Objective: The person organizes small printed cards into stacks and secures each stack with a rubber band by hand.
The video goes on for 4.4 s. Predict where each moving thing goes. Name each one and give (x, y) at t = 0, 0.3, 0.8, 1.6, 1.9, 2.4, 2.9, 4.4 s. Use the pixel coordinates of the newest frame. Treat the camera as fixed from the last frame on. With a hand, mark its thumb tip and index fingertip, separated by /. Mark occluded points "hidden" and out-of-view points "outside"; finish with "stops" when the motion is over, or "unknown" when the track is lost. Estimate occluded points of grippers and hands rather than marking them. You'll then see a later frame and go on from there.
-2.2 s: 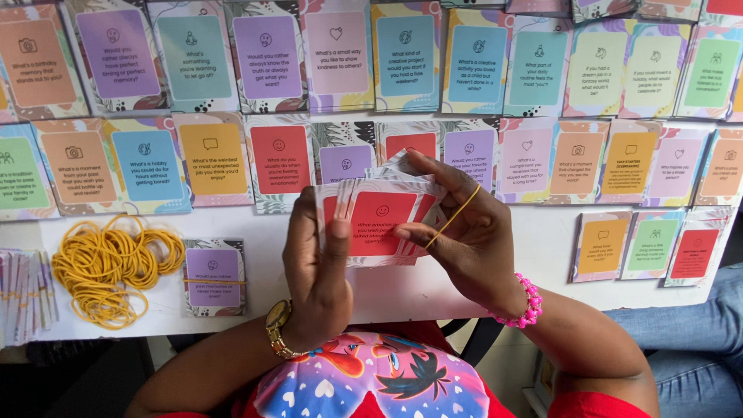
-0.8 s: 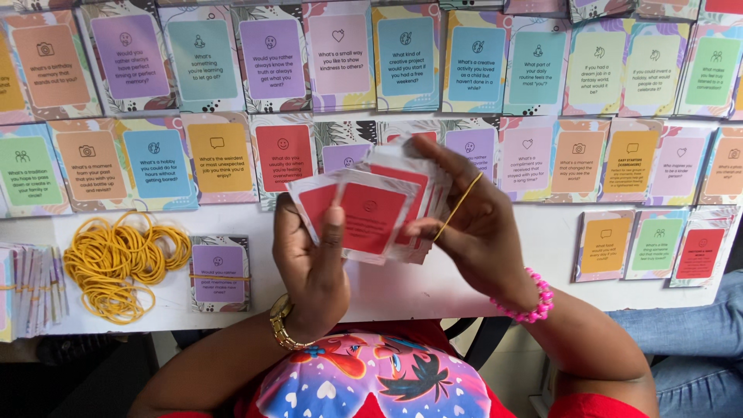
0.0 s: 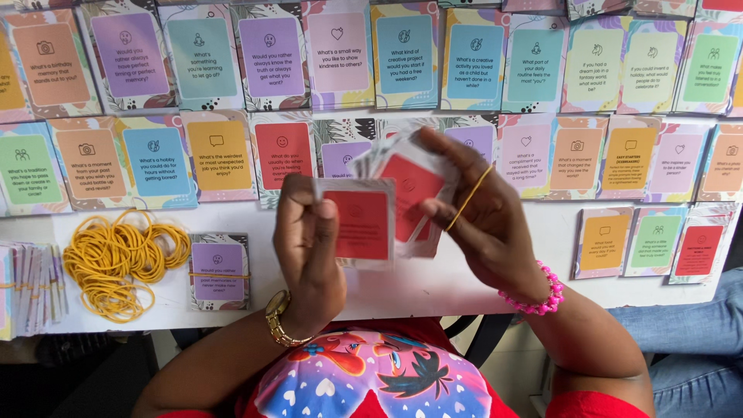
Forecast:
stack of red cards: (377, 209) (380, 225) (367, 277) (373, 290) (368, 298) (348, 280) hidden (354, 287)
yellow rubber band: (469, 199) (459, 233) (446, 285) (419, 315) (400, 323) (414, 333) (402, 331) (352, 276)
left hand: (325, 204)/(325, 214) (362, 222)/(358, 195) (341, 277)/(350, 273) (363, 293)/(362, 274) (367, 296)/(371, 279) (354, 283)/(367, 271) (362, 278)/(378, 275) (338, 279)/(338, 268)
right hand: (427, 205)/(428, 134) (409, 251)/(449, 143) (405, 283)/(411, 258) (376, 310)/(404, 240) (365, 322)/(389, 242) (401, 312)/(356, 272) (352, 300)/(344, 280) (371, 289)/(360, 291)

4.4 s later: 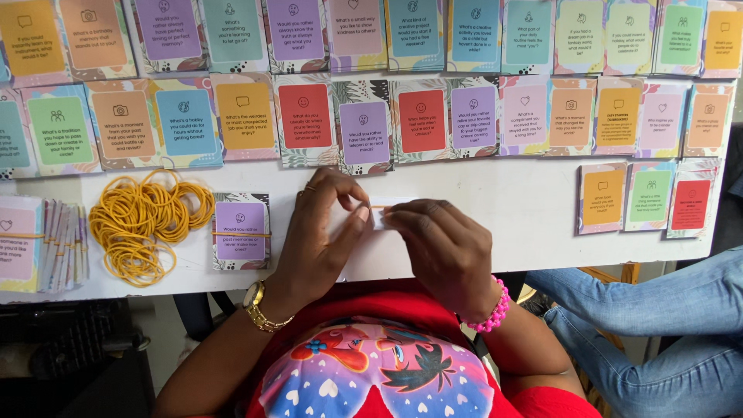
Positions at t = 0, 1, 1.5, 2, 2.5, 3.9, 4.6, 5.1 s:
stack of red cards: (381, 218) (379, 200) (379, 202) (380, 202) (377, 203) (331, 229) (244, 233) (244, 233)
yellow rubber band: (378, 208) (378, 204) (379, 210) (378, 208) (375, 211) (330, 238) (242, 239) (242, 239)
left hand: (365, 210)/(364, 204) (363, 214)/(359, 216) (366, 222)/(367, 210) (365, 218)/(367, 214) (364, 219)/(369, 209) (311, 257)/(301, 238) (192, 217)/(179, 209) (144, 221)/(139, 226)
right hand: (396, 217)/(387, 221) (407, 206)/(418, 193) (398, 212)/(428, 175) (404, 202)/(412, 201) (449, 209)/(438, 215) (345, 269)/(355, 256) (287, 271)/(304, 266) (290, 265)/(308, 264)

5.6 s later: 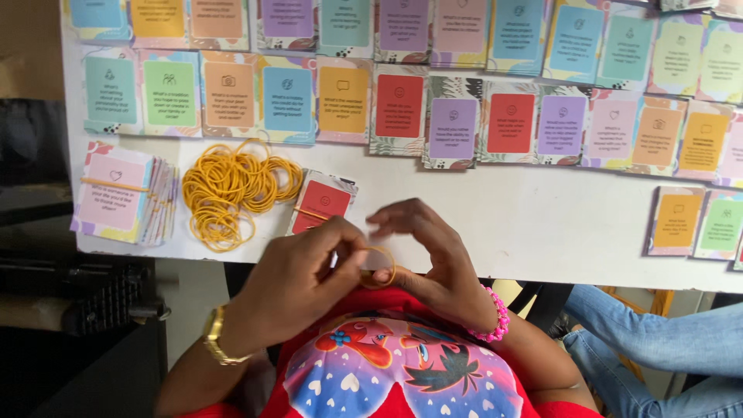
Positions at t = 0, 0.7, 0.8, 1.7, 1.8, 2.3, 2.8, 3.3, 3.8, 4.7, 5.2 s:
stack of orange cards: (676, 222) (676, 222) (676, 222) (667, 207) (645, 219) (623, 252) (611, 269) (598, 251) (542, 228) (514, 226) (517, 223)
yellow rubber band: (377, 267) (540, 260) (602, 273) (721, 236) (698, 247) (707, 312) (663, 302) (677, 281) (609, 237) (581, 284) (586, 246)
left hand: (360, 260)/(358, 253) (494, 246)/(485, 256) (526, 261)/(516, 270) (605, 261)/(596, 265) (605, 261)/(594, 265) (593, 269)/(598, 256) (616, 295)/(614, 251) (611, 245)/(629, 228) (550, 233)/(561, 212) (514, 222)/(538, 215) (516, 223)/(530, 223)
right hand: (375, 274)/(370, 230) (522, 298)/(524, 266) (631, 352)/(578, 204) (674, 207)/(705, 187) (655, 224)/(693, 197) (683, 283)/(683, 291) (642, 282)/(627, 298) (620, 245)/(614, 251) (598, 230)/(578, 183) (529, 264)/(557, 219) (552, 226)/(555, 214)

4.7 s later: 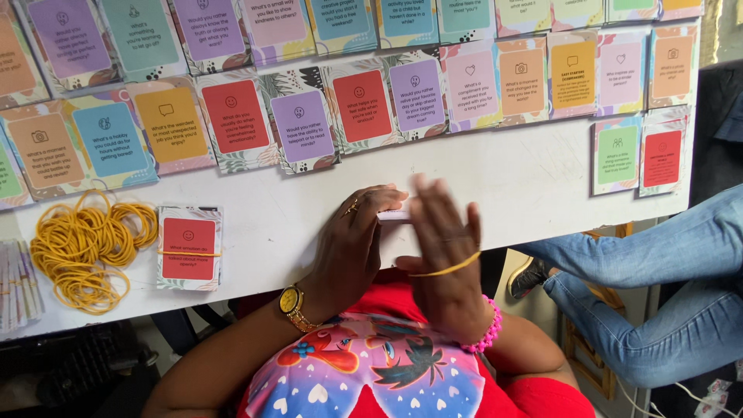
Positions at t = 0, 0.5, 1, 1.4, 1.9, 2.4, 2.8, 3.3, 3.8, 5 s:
stack of orange cards: (395, 216) (401, 211) (381, 186) (380, 183) (383, 186) (365, 175) (371, 177) (319, 164) (364, 178) (368, 176)
yellow rubber band: (447, 269) (454, 224) (432, 178) (432, 171) (433, 184) (446, 177) (426, 179) (459, 165) (420, 178) (434, 171)
left hand: (380, 217)/(398, 205) (382, 217)/(395, 214) (351, 196)/(362, 213) (345, 188)/(353, 198) (343, 184)/(344, 195) (322, 178)/(318, 200) (344, 180)/(337, 194) (289, 160)/(290, 176) (333, 185)/(330, 193) (336, 183)/(327, 193)
right hand: (397, 260)/(411, 207) (417, 212)/(419, 198) (387, 189)/(405, 176) (387, 177)/(403, 151) (398, 188)/(412, 191) (408, 167)/(418, 141) (372, 191)/(392, 182) (418, 149)/(467, 94) (376, 192)/(389, 178) (389, 178)/(415, 117)

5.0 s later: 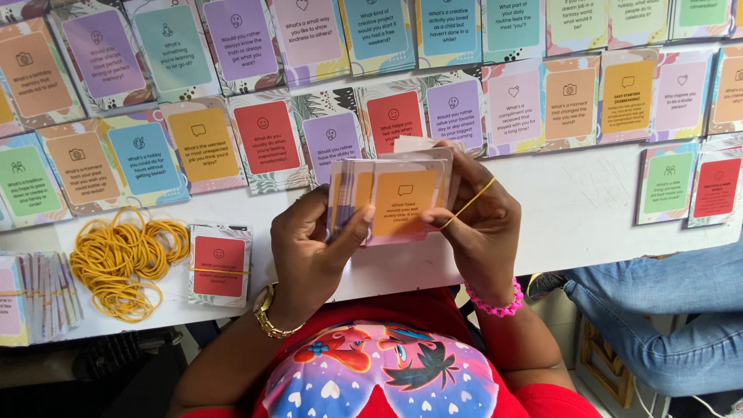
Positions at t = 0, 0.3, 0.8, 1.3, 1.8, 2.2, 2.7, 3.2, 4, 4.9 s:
stack of orange cards: (395, 197) (348, 188) (386, 208) (338, 184) (385, 204) (338, 190) (388, 213) (354, 193) (356, 197) (374, 209)
yellow rubber band: (467, 203) (500, 198) (456, 215) (507, 204) (458, 210) (495, 197) (458, 211) (473, 197) (472, 202) (476, 226)
left hand: (363, 212)/(353, 220) (321, 201)/(320, 206) (374, 219)/(355, 210) (309, 199)/(313, 198) (355, 214)/(346, 208) (305, 201)/(299, 193) (372, 220)/(353, 205) (316, 203)/(306, 184) (291, 206)/(285, 188) (304, 206)/(315, 169)
right hand: (418, 209)/(449, 143) (461, 180)/(514, 123) (403, 227)/(422, 199) (471, 184)/(491, 181) (416, 217)/(428, 203) (468, 183)/(481, 179) (406, 218)/(426, 171) (437, 185)/(450, 141) (429, 197)/(443, 163) (424, 224)/(445, 180)

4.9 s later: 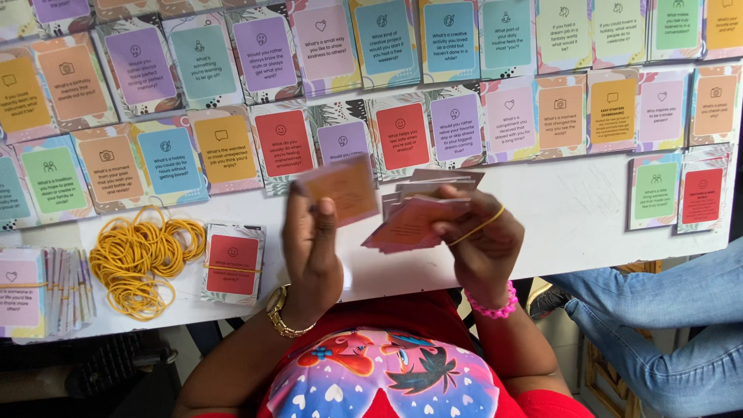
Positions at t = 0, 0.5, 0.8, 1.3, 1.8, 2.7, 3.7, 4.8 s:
stack of orange cards: (383, 209) (414, 251) (408, 261) (399, 256) (400, 251) (408, 243) (413, 227) (381, 235)
yellow rubber band: (477, 226) (452, 261) (449, 267) (474, 350) (470, 288) (455, 258) (386, 240) (375, 240)
left hand: (321, 203)/(331, 171) (393, 248)/(408, 243) (407, 262)/(401, 252) (380, 260)/(401, 247) (402, 246)/(401, 248) (441, 266)/(426, 259) (386, 249)/(382, 248) (351, 245)/(349, 248)
right hand: (429, 225)/(448, 185) (408, 256)/(449, 185) (406, 272)/(422, 215) (418, 334)/(442, 290) (425, 283)/(468, 215) (402, 252)/(413, 247) (435, 218)/(437, 212) (402, 243)/(419, 226)

